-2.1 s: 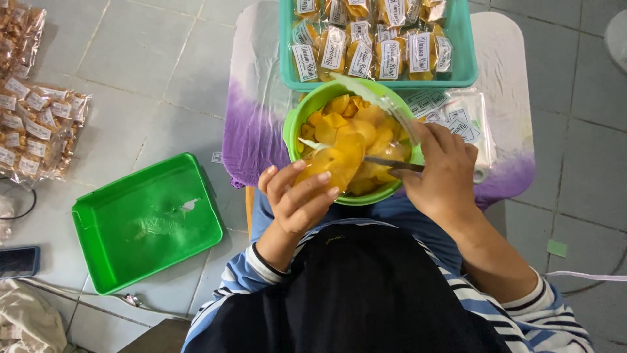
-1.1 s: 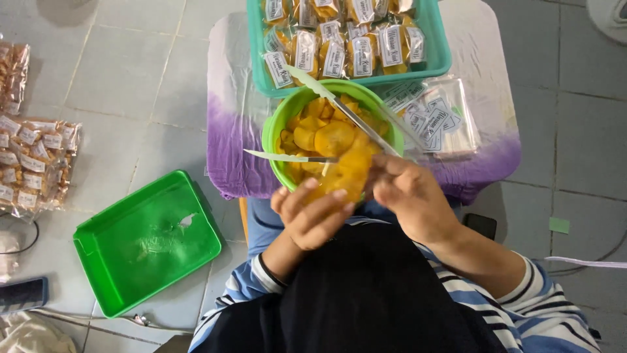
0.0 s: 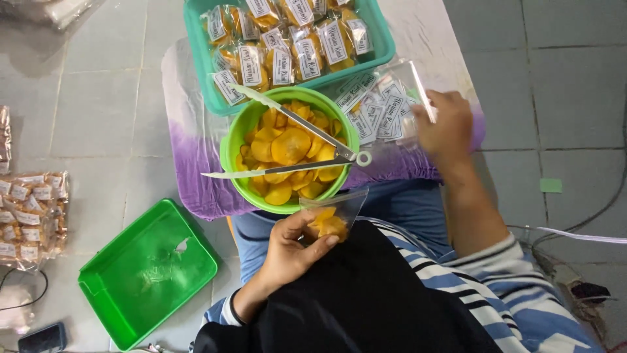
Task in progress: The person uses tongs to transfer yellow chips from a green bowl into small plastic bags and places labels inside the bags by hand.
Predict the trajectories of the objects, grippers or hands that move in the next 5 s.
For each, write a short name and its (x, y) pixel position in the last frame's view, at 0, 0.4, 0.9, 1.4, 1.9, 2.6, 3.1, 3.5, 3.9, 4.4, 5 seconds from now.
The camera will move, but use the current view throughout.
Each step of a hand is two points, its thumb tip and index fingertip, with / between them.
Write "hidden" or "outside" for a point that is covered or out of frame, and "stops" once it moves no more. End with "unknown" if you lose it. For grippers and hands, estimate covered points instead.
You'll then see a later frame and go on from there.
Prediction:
left hand: (338, 241)/(331, 211) (338, 236)/(329, 210) (334, 233)/(325, 210) (332, 233)/(325, 209) (332, 232)/(326, 209) (330, 233)/(324, 208) (333, 233)/(329, 210) (337, 244)/(338, 210) (337, 245)/(340, 206) (335, 235)/(330, 199) (331, 231)/(324, 194)
right hand: (412, 107)/(427, 95) (391, 108)/(405, 92) (398, 106)/(408, 93) (400, 111)/(402, 93) (409, 122)/(426, 101) (413, 128)/(421, 106) (412, 128)/(423, 108) (412, 129)/(420, 108) (410, 130)/(420, 105) (413, 124)/(420, 103) (408, 122)/(417, 104)

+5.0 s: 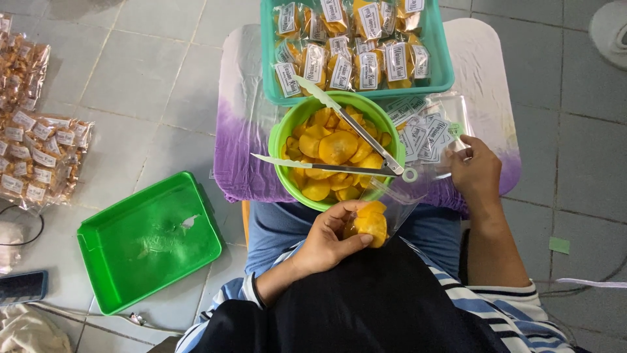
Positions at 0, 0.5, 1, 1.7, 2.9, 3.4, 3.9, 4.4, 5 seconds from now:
small clear bag of yellow chips: (377, 216) (376, 218) (376, 216) (370, 213) (354, 201) (359, 194) (369, 197) (383, 210) (384, 207)
white printed paper label: hidden hidden hidden hidden (436, 139) (469, 130) (448, 157) (431, 191) (424, 198)
left hand: (371, 239)/(371, 202) (371, 237)/(371, 201) (371, 237)/(369, 202) (365, 234)/(361, 204) (353, 224)/(344, 202) (354, 219)/(346, 195) (357, 218)/(353, 194) (368, 226)/(367, 198) (368, 225)/(370, 193)
right hand: (451, 152)/(462, 138) (449, 154)/(460, 140) (453, 155)/(460, 139) (465, 145)/(466, 140) (449, 125)/(451, 124) (478, 122)/(477, 113) (443, 141)/(441, 133) (418, 181)/(422, 168) (427, 186)/(426, 175)

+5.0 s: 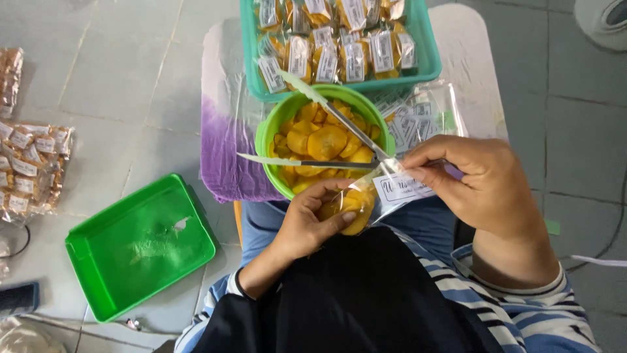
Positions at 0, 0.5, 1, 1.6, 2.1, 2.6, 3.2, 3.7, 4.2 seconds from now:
small clear bag of yellow chips: (367, 198) (372, 201) (377, 198) (372, 210) (370, 193) (370, 189) (366, 180) (368, 187) (386, 202)
white printed paper label: (404, 186) (395, 187) (394, 192) (383, 209) (373, 198) (363, 196) (354, 187) (366, 196) (364, 214)
left hand: (352, 217)/(353, 185) (355, 214)/(359, 190) (355, 210)/(359, 187) (359, 213)/(361, 175) (340, 208)/(332, 153) (345, 206)/(336, 157) (342, 197)/(333, 157) (343, 200)/(340, 169) (358, 202)/(370, 187)
right hand: (406, 174)/(404, 163) (417, 169)/(412, 157) (425, 184)/(422, 178) (410, 205)/(397, 197) (408, 186)/(394, 174) (405, 190)/(394, 179) (455, 179)/(391, 180) (418, 162)/(418, 150) (423, 165)/(415, 119)

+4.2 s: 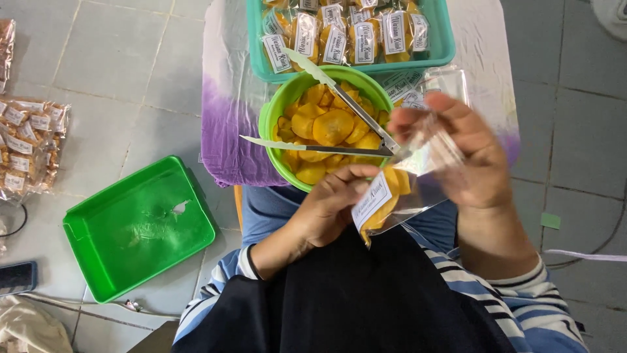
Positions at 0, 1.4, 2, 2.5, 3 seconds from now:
small clear bag of yellow chips: (394, 189) (383, 203) (381, 202) (386, 237) (379, 148)
white printed paper label: (370, 201) hidden hidden hidden (383, 154)
left hand: (364, 189)/(377, 174) (353, 184)/(371, 174) (379, 198)/(371, 153) (386, 211)/(399, 167) (388, 156)/(389, 104)
right hand: (436, 151)/(431, 102) (398, 184)/(399, 186) (432, 184)/(413, 149) (413, 209)/(408, 210) (390, 134)/(387, 112)

